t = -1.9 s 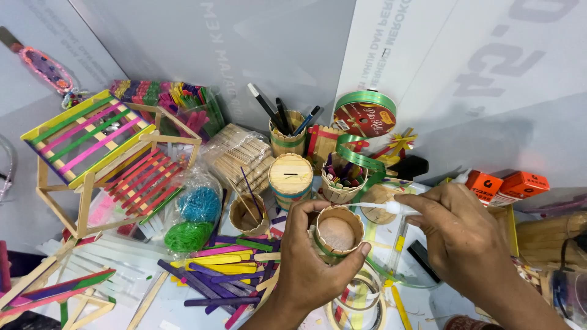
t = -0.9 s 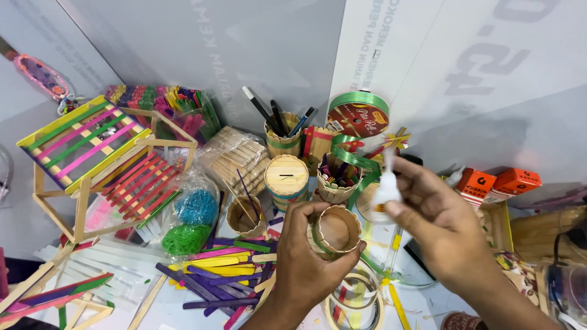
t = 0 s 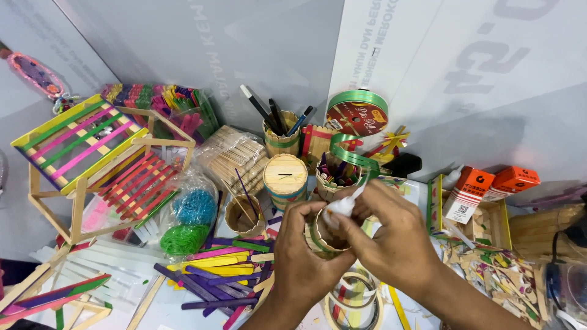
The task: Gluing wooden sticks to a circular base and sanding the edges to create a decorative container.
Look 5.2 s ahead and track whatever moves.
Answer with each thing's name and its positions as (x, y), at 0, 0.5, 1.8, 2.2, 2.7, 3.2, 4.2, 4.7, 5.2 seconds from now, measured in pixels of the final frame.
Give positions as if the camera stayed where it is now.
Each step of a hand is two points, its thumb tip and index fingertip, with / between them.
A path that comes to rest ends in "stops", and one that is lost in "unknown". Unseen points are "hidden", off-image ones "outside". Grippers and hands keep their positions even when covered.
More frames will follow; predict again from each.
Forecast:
wooden stick container with green ribbon band and round base: (327, 234) (327, 233) (327, 224) (325, 219) (327, 219) (323, 218) (325, 219) (330, 218) (354, 234)
small white glue bottle with long nozzle: (340, 209) (346, 205) (457, 193) (467, 220) (458, 216) (454, 215) stops
left hand: (351, 244)/(321, 206) (352, 240)/(321, 206) (353, 238)/(319, 196) (353, 235)/(305, 188) (354, 233)/(314, 193) (348, 232)/(307, 194) (352, 236)/(307, 195) (351, 236)/(313, 189) (346, 256)/(335, 210)
right hand: (335, 215)/(343, 209) (342, 212)/(355, 211) (446, 198)/(448, 193) (470, 221)/(477, 218) (462, 223)/(471, 227) (446, 222)/(461, 228) (448, 217)/(461, 223) (411, 249)/(408, 213) (344, 254)/(341, 217)

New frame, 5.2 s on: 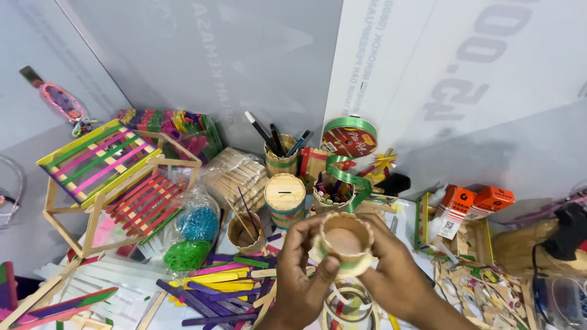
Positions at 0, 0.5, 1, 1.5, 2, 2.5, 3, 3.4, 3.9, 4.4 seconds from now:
wooden stick container with green ribbon band and round base: (344, 243) (315, 235) (295, 224) (311, 234) (322, 239) (325, 241) (320, 239) (322, 245) (335, 254) (339, 263)
clear and yellow craft knife: (393, 225) (393, 225) (393, 225) (393, 225) (384, 238) (395, 251) (393, 253) (420, 253) (415, 264) (416, 269)
left hand: (336, 259)/(327, 221) (338, 254)/(309, 215) (310, 238)/(292, 196) (334, 248)/(299, 208) (354, 258)/(315, 206) (359, 265)/(314, 207) (348, 261)/(323, 214) (321, 273)/(342, 229) (334, 276)/(340, 233) (337, 283)/(346, 223)
right hand: (336, 263)/(333, 229) (368, 249)/(355, 218) (387, 321)/(397, 327) (378, 261)/(379, 248) (383, 263)/(393, 253) (400, 264)/(412, 245) (409, 264)/(408, 221) (424, 248)/(404, 234) (389, 263)/(372, 248) (368, 282)/(364, 251)

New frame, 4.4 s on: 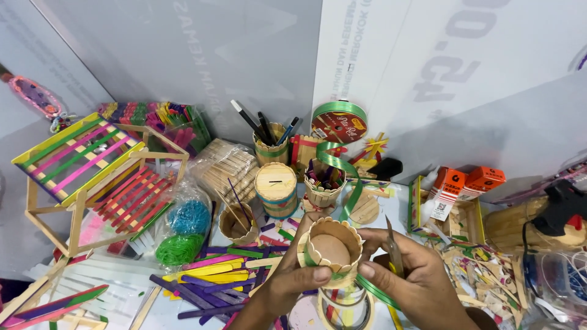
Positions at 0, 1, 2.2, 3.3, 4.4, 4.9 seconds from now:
wooden stick container with green ribbon band and round base: (331, 250) (323, 231) (307, 237) (310, 240) (306, 235) (303, 234)
clear and yellow craft knife: (393, 252) (394, 243) (351, 230) (344, 224) (339, 226) (346, 224)
left hand: (328, 270)/(338, 209) (295, 213)/(330, 196) (288, 211)/(344, 218) (290, 212)/(345, 218) (285, 208)/(341, 214) (284, 209)/(337, 212)
right hand: (361, 267)/(356, 237) (352, 265)/(354, 221) (348, 268)/(352, 246) (349, 265)/(349, 240) (356, 261)/(361, 239) (360, 256)/(361, 240)

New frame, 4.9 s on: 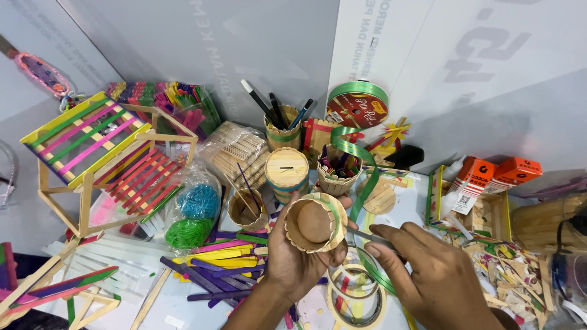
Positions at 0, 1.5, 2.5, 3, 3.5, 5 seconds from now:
wooden stick container with green ribbon band and round base: (315, 223) (332, 230) (327, 231) (330, 230) (348, 253) (331, 234)
clear and yellow craft knife: (378, 240) (415, 212) (394, 222) (384, 227) (403, 239) (378, 244)
left hand: (295, 196)/(351, 202) (318, 216)/(337, 196) (303, 199)/(358, 240) (311, 202)/(356, 226) (344, 225)/(358, 227) (312, 229)/(343, 205)
right hand: (375, 249)/(376, 232) (396, 215)/(373, 225) (389, 230)/(370, 232) (386, 227)/(369, 222) (368, 236)/(368, 238) (369, 249)/(365, 229)

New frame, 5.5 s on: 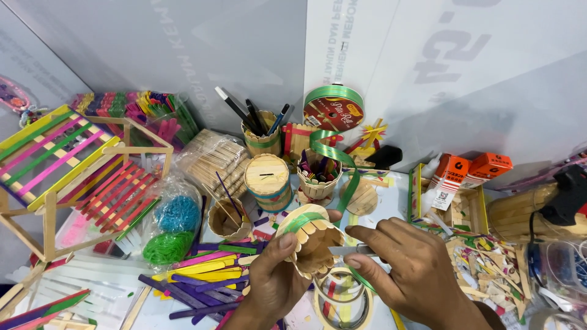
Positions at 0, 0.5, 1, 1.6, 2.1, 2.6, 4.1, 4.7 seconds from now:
wooden stick container with green ribbon band and round base: (312, 241) (311, 241) (311, 241) (309, 239) (309, 238) (305, 233) (293, 219) (283, 220)
clear and yellow craft knife: (360, 250) (359, 250) (359, 250) (360, 250) (365, 249) (367, 244) (380, 228) (392, 243)
left hand: (292, 235)/(325, 212) (290, 235)/(325, 213) (292, 236)/(325, 212) (289, 232)/(322, 211) (289, 229)/(323, 209) (283, 220)/(320, 208) (273, 214)/(306, 199) (262, 220)/(289, 189)
right hand: (350, 255)/(349, 233) (350, 256)/(349, 233) (348, 256)/(348, 235) (350, 257)/(347, 235) (352, 256)/(350, 235) (358, 249)/(357, 233) (387, 240)/(391, 244) (415, 249)/(418, 241)

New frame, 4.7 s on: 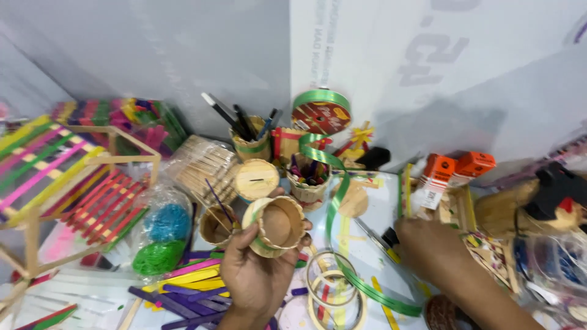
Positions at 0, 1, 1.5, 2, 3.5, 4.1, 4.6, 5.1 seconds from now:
wooden stick container with green ribbon band and round base: (274, 225) (301, 242) (310, 249) (312, 247) (310, 246) (313, 248) (313, 244) (323, 256)
black sanding block: (392, 238) (383, 232) (351, 232) (345, 229) (334, 218) (364, 201) (340, 221) (343, 221)
left hand: (253, 227)/(280, 194) (289, 252)/(300, 210) (306, 267)/(313, 220) (314, 268)/(313, 222) (324, 270)/(313, 225) (304, 258)/(316, 217) (317, 262)/(316, 218) (337, 279)/(324, 233)
right hand: (406, 249)/(409, 241) (395, 225)/(377, 183) (363, 220)/(341, 201) (359, 223)/(338, 216) (341, 234)/(322, 211) (376, 209)/(359, 190) (350, 226)/(328, 207) (354, 225)/(336, 242)

